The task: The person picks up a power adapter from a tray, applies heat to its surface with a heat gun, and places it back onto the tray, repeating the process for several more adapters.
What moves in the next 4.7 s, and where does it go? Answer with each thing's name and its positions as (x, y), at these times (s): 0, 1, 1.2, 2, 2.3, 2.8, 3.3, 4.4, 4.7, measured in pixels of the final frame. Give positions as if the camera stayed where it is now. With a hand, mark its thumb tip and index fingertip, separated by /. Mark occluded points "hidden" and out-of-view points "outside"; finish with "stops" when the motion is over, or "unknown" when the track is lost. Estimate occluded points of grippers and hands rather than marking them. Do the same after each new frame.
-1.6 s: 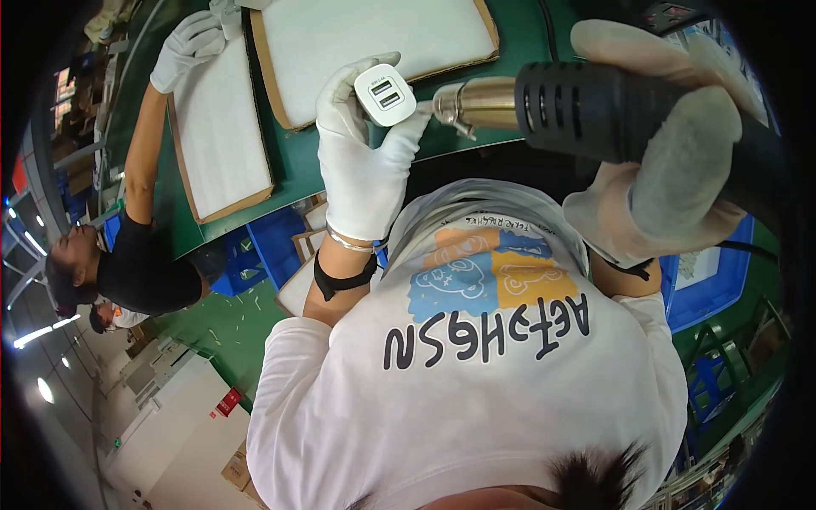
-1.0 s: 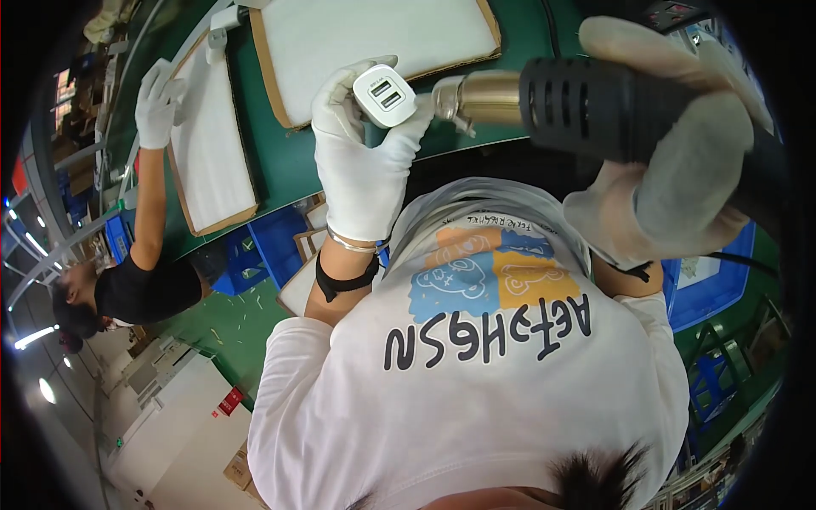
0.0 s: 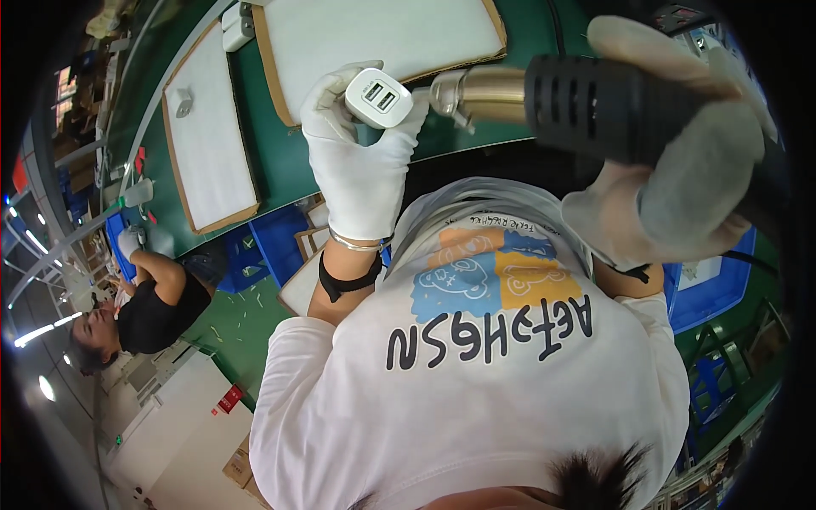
black heat gun with metal nozzle: (609, 110) (619, 171) (561, 89) (555, 319) (533, 461) (556, 444) (576, 429) (495, 202) (474, 183)
white dual-USB power adapter: (379, 98) (394, 115) (363, 95) (366, 212) (369, 259) (391, 279) (391, 254) (313, 171) (305, 173)
left hand: (424, 111)/(355, 72) (444, 117)/(364, 94) (412, 91)/(330, 76) unknown
right hand: (671, 66)/(668, 101) (653, 35)/(610, 84) outside/(549, 1) (684, 213)/(573, 308) (652, 452)/outside unknown

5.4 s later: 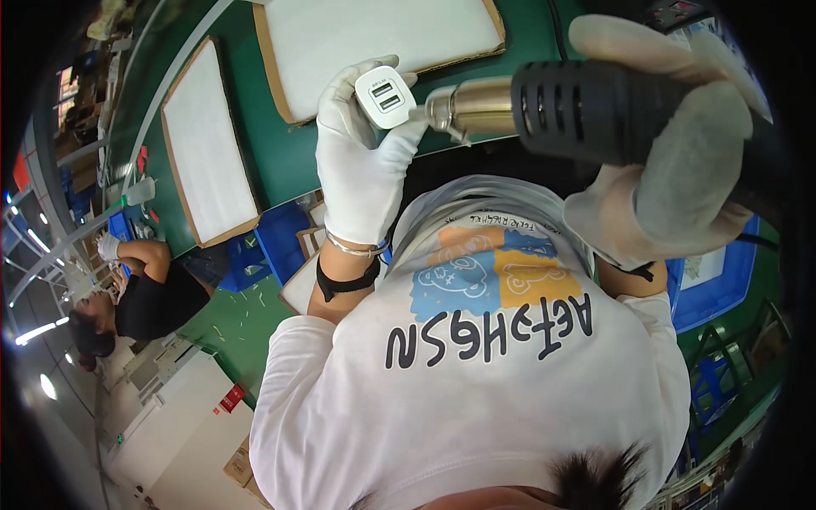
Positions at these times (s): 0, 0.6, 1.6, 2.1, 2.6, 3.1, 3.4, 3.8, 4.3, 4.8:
black heat gun with metal nozzle: (597, 112) (637, 102) (667, 175) (672, 196) (668, 199) (687, 172) (664, 178) (653, 168) (659, 167) (672, 152)
white dual-USB power adapter: (385, 97) (370, 104) (434, 117) (450, 123) (450, 125) (428, 119) (429, 118) (424, 118) (418, 119) (425, 105)
left hand: (430, 121)/(379, 66) (421, 118)/(362, 74) (472, 153)/(436, 78) (476, 155)/(461, 80) (492, 147)/(450, 87) (478, 125)/(426, 95) (475, 126)/(430, 88) (466, 122)/(428, 82) (454, 103)/(415, 79) (464, 111)/(411, 74)
right hand: (619, 49)/(581, 118) (668, 114)/(698, 95) (678, 164)/(732, 118) (672, 184)/(760, 169) (666, 191)/(776, 210) unknown

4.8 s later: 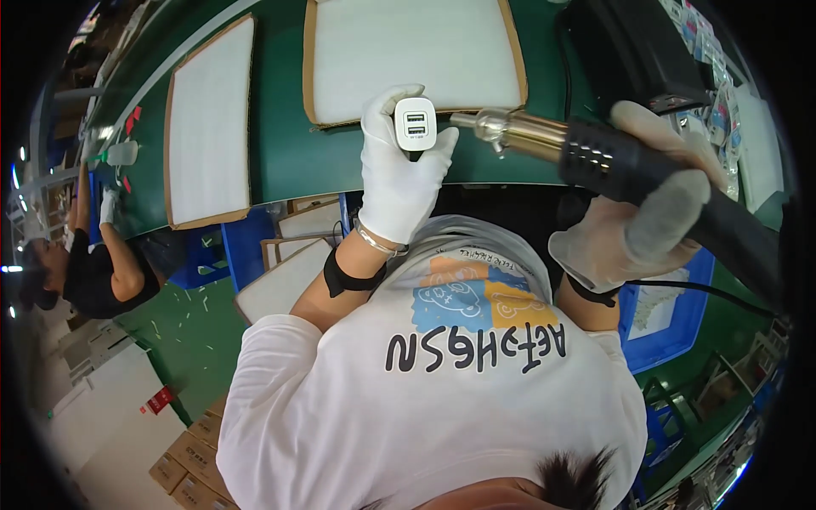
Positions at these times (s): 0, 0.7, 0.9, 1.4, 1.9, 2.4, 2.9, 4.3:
black heat gun with metal nozzle: (618, 167) (656, 232) (642, 249) (605, 172) (633, 144) (624, 146) (625, 146) (643, 172)
white dual-USB power adapter: (416, 124) (431, 134) (436, 142) (430, 125) (442, 122) (465, 126) (463, 126) (449, 111)
left hand: (448, 136)/(411, 95) (462, 157)/(431, 105) (467, 169)/(438, 116) (452, 151)/(428, 101) (457, 144)/(441, 95) (474, 146)/(467, 97) (470, 151)/(459, 99) (484, 137)/(453, 83)
right hand: (697, 201)/(676, 119) (726, 266)/(710, 198) (717, 293)/(686, 210) (687, 212)/(677, 111) (677, 134)/(713, 79) (618, 142)/(695, 79) (641, 170)/(716, 130) (674, 196)/(722, 159)

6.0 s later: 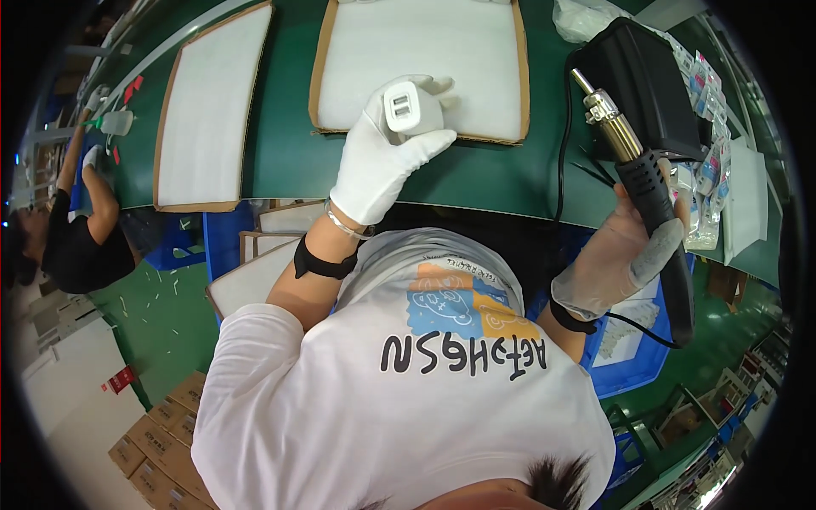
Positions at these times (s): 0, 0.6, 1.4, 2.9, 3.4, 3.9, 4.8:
black heat gun with metal nozzle: (644, 182) (650, 183) (644, 190) (618, 231) (612, 236) (613, 225) (604, 220)
white dual-USB power adapter: (411, 108) (438, 122) (250, 22) (301, 10) stops
left hand: (447, 129)/(432, 84) (390, 94)/(476, 122) (252, 18)/(255, 0) (467, 167)/(446, 106) (467, 173)/(445, 111) (469, 172)/(444, 111) (462, 169)/(454, 114)
right hand: (678, 236)/(682, 189) (683, 233)/(677, 183) (680, 224)/(675, 184) (672, 244)/(679, 192) (651, 235)/(649, 177) (638, 250)/(629, 193) (600, 253)/(620, 210)

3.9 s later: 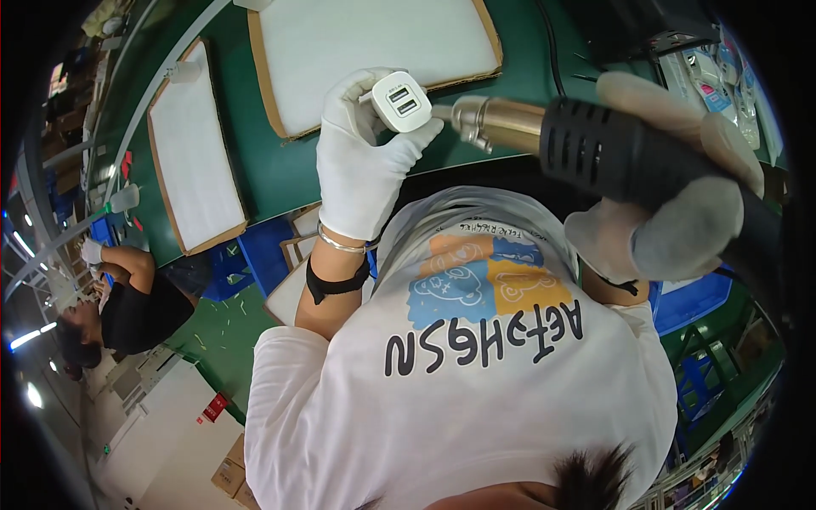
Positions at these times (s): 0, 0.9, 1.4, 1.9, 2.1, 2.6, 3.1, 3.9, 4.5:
black heat gun with metal nozzle: (612, 153) (601, 147) (604, 168) (611, 143) (603, 139) (603, 174) (621, 147) (615, 164) (612, 149)
right hand: (655, 187)/(626, 98) (607, 195)/(621, 126) (582, 163)/(613, 106) (627, 193)/(649, 132) (600, 190)/(619, 119) (578, 182)/(629, 117) (605, 206)/(631, 129) (640, 189)/(619, 92) (620, 182)/(633, 119)

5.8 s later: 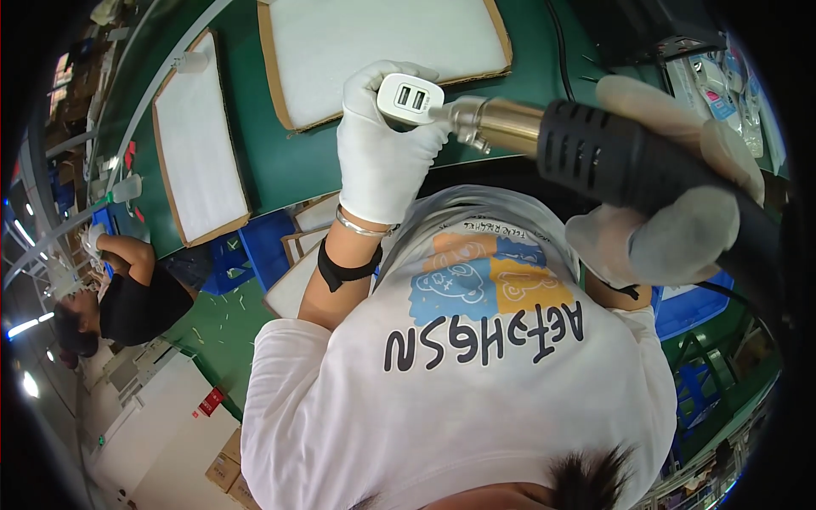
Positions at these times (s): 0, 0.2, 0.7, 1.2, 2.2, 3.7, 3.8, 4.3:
black heat gun with metal nozzle: (612, 157) (623, 158) (639, 167) (601, 150) (619, 161) (604, 183) (613, 170) (622, 156)
white dual-USB power adapter: (411, 99) (415, 101) (410, 96) (406, 91) (404, 92) (400, 93) (401, 92) (391, 88)
right hand: (567, 192)/(612, 92) (613, 203)/(642, 110) (664, 205)/(665, 120) (678, 185)/(650, 97) (589, 196)/(644, 86) (631, 192)/(703, 137) (635, 161)/(695, 118) (607, 160)/(704, 107)

